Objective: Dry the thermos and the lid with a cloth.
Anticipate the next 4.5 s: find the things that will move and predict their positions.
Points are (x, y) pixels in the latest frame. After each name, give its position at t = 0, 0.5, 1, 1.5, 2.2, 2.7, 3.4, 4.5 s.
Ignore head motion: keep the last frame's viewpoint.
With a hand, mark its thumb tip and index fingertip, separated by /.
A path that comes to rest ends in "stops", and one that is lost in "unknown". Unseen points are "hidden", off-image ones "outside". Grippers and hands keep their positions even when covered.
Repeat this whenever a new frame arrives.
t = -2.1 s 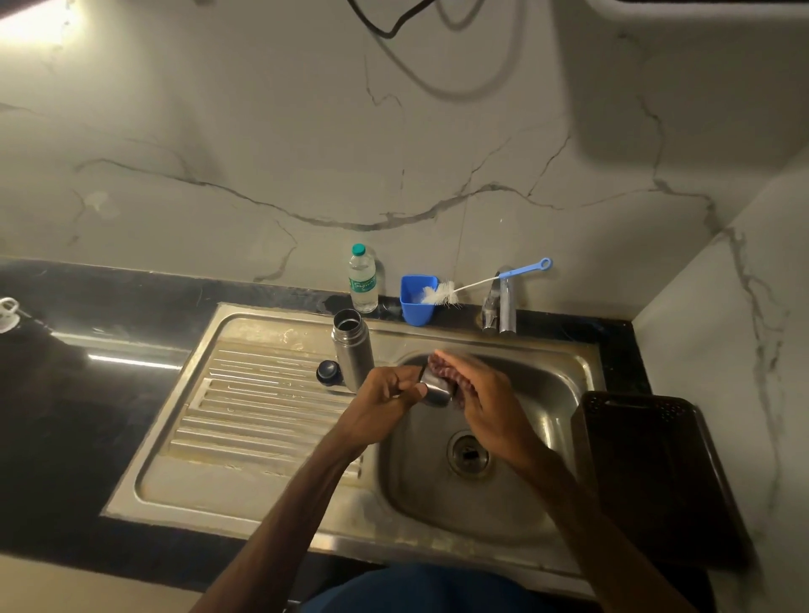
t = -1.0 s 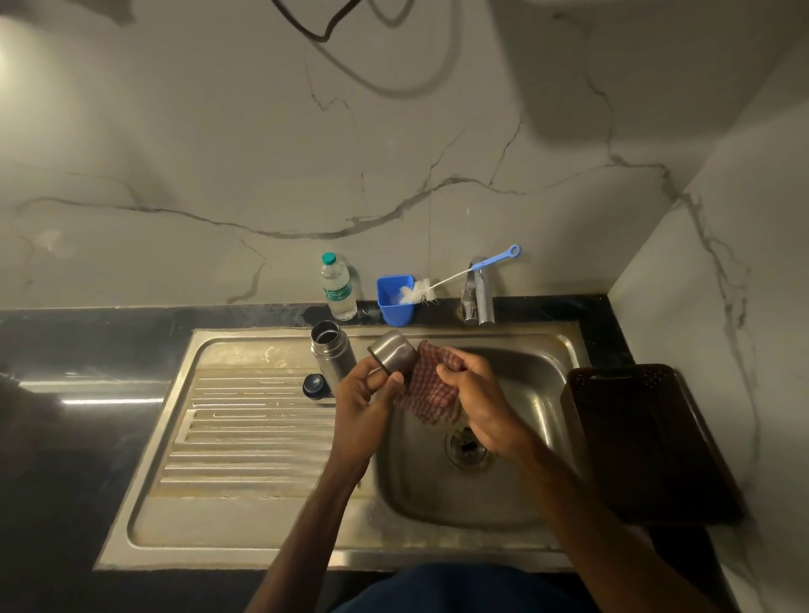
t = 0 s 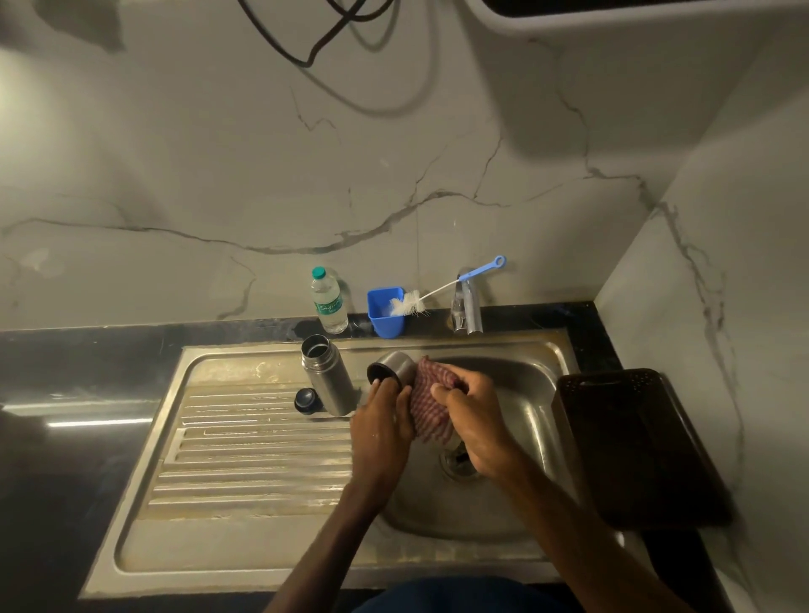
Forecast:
steel thermos cup lid: (393, 370) (406, 386) (416, 383) (423, 382) (426, 400) (380, 433) (274, 402) (273, 408)
red checkered cloth: (434, 401) (437, 386) (449, 404) (456, 393) (446, 390) (417, 436) (397, 424) (619, 421)
left hand: (407, 390)/(410, 395) (427, 395)/(428, 412) (405, 382)/(413, 404) (408, 377)/(404, 407) (412, 393)/(407, 416) (372, 428)/(377, 441) (288, 416)/(272, 402) (571, 446)/(552, 439)
right hand: (439, 389)/(436, 365) (435, 398)/(436, 364) (447, 397)/(441, 365) (453, 396)/(454, 357) (448, 411)/(440, 367) (414, 424)/(402, 400) (398, 408)/(402, 390) (632, 409)/(634, 397)

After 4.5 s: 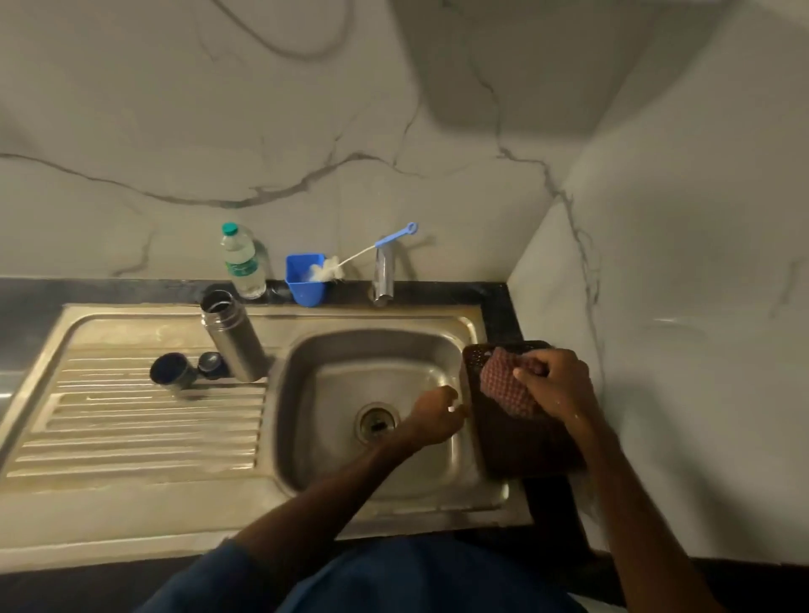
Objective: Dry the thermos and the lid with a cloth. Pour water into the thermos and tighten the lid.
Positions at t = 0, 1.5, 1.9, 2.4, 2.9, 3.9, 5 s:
clear plastic water bottle with green label: (243, 264) (243, 264) (243, 264) (240, 263) (233, 223) (266, 295) (286, 318)
teal bottle cap: (230, 229) (230, 229) (230, 229) (222, 207) (211, 176) (208, 231) hidden
left hand: (467, 406)/(454, 401) (323, 365)/(341, 355) (205, 241)/(207, 238) (238, 242)/(241, 224) (221, 184)/(228, 172) (229, 222)/(202, 238) (208, 272)/(206, 287)
right hand: (517, 369)/(521, 359) (358, 348)/(345, 351) (290, 309)/(275, 307) (295, 305)/(286, 298) (227, 257)/(262, 207) (220, 297)/(255, 263) (270, 342)/(276, 309)

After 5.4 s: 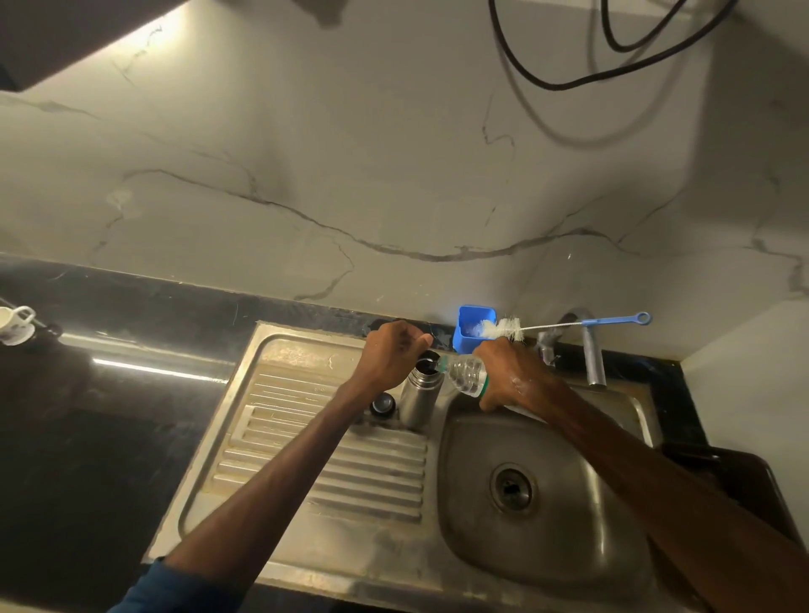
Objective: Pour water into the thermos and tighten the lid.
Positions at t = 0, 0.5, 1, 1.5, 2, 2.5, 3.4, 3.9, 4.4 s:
clear plastic water bottle with green label: (483, 380) (483, 381) (485, 379) (489, 378) (495, 374) (503, 366) (517, 357) (515, 353) (512, 346)
right hand: (480, 404)/(483, 369) (478, 403)/(482, 366) (480, 405)/(483, 367) (484, 403)/(486, 361) (494, 400)/(492, 353) (503, 395)/(499, 348) (518, 384)/(510, 332) (515, 375)/(507, 324) (513, 368)/(507, 329)

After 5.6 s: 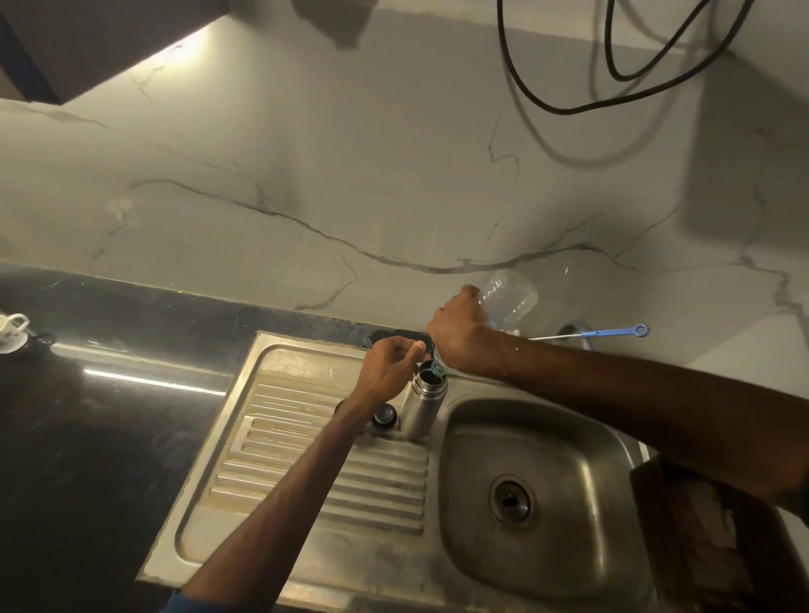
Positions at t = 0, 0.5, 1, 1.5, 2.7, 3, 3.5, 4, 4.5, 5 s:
clear plastic water bottle with green label: (487, 316) (496, 320) (491, 388) (527, 444) (416, 319) (409, 323) stops
teal bottle cap: hidden hidden (465, 344) (518, 363) (419, 290) (409, 293) stops
black thermos stopper: (384, 416) (384, 416) (384, 416) (384, 416) (384, 416) (384, 416) (384, 416) (384, 416) (383, 403) (395, 358)
left hand: (421, 342)/(423, 353) (420, 337)/(420, 347) (476, 339)/(459, 349) (503, 362)/(516, 343) (424, 302)/(413, 288) (414, 303)/(404, 294) (410, 304)/(392, 287) (392, 433)/(383, 393) (386, 424)/(376, 393) (407, 381)/(386, 343)
right hand: (443, 349)/(456, 324) (461, 333)/(458, 316) (463, 409)/(482, 367) (511, 447)/(482, 412) (479, 354)/(476, 343) (478, 357)/(477, 353) (472, 366)/(469, 362) (457, 406)/(455, 401) (460, 418)/(455, 410) (419, 358)/(433, 337)

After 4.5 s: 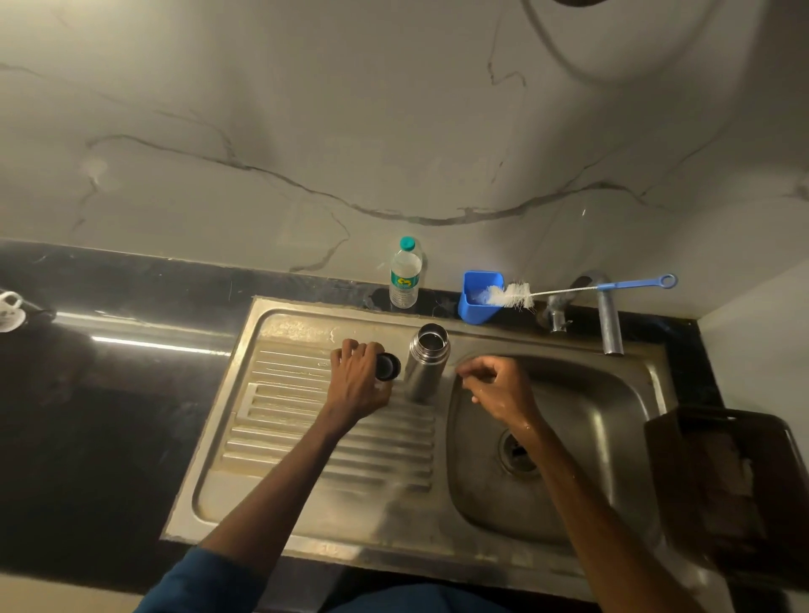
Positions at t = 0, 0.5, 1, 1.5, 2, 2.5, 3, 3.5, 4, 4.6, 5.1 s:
black thermos stopper: (386, 367) (390, 325) (442, 318) (433, 330) (429, 337) (428, 338) (429, 337) (430, 337) (428, 335) (428, 338) (434, 334)
left hand: (390, 387)/(378, 356) (404, 349)/(379, 310) (446, 370)/(418, 312) (443, 369)/(430, 330) (443, 369)/(430, 328) (439, 370)/(429, 329) (442, 370)/(431, 329) (444, 368)/(429, 324) (445, 369)/(433, 334) (443, 364)/(435, 325) (387, 392)/(373, 340)
right hand: (465, 380)/(459, 372) (414, 326)/(430, 300) (434, 339)/(438, 296) (422, 347)/(427, 307) (416, 353)/(425, 317) (408, 348)/(426, 311) (410, 351)/(425, 312) (418, 358)/(420, 320) (410, 350)/(430, 323) (417, 354)/(424, 313) (414, 350)/(438, 309)

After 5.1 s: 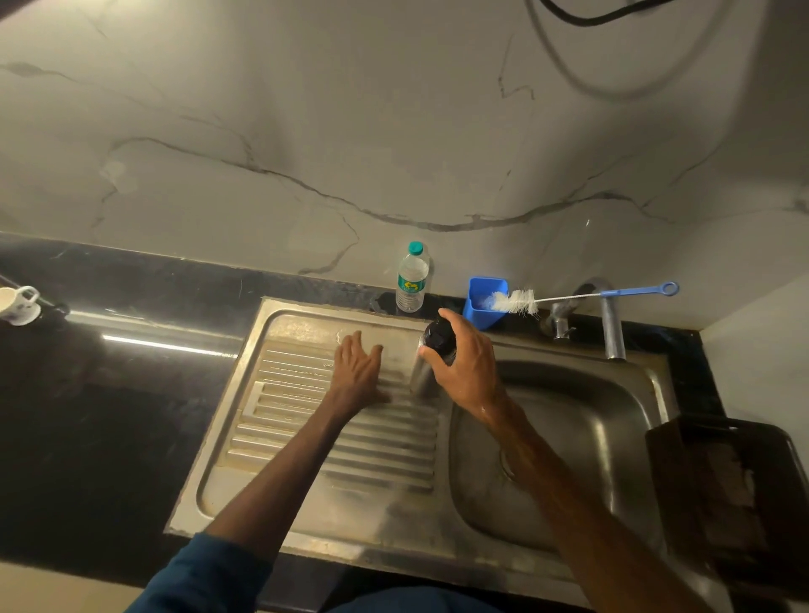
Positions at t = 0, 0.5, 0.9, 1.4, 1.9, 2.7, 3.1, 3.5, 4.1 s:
steel thermos cup lid: (363, 361) (371, 348) (425, 283) (442, 329) (434, 338) (431, 336) (430, 340) (436, 335) (440, 338)
left hand: (392, 394)/(379, 342) (384, 365)/(357, 341) (431, 313)/(400, 292) (445, 375)/(436, 328) stops
right hand: (420, 350)/(444, 311) (430, 328)/(450, 301) (409, 295)/(428, 256) (431, 354)/(436, 304) (423, 359)/(427, 315) (415, 350)/(434, 311) (413, 360)/(423, 322) (413, 342)/(437, 315) (426, 359)/(450, 314)

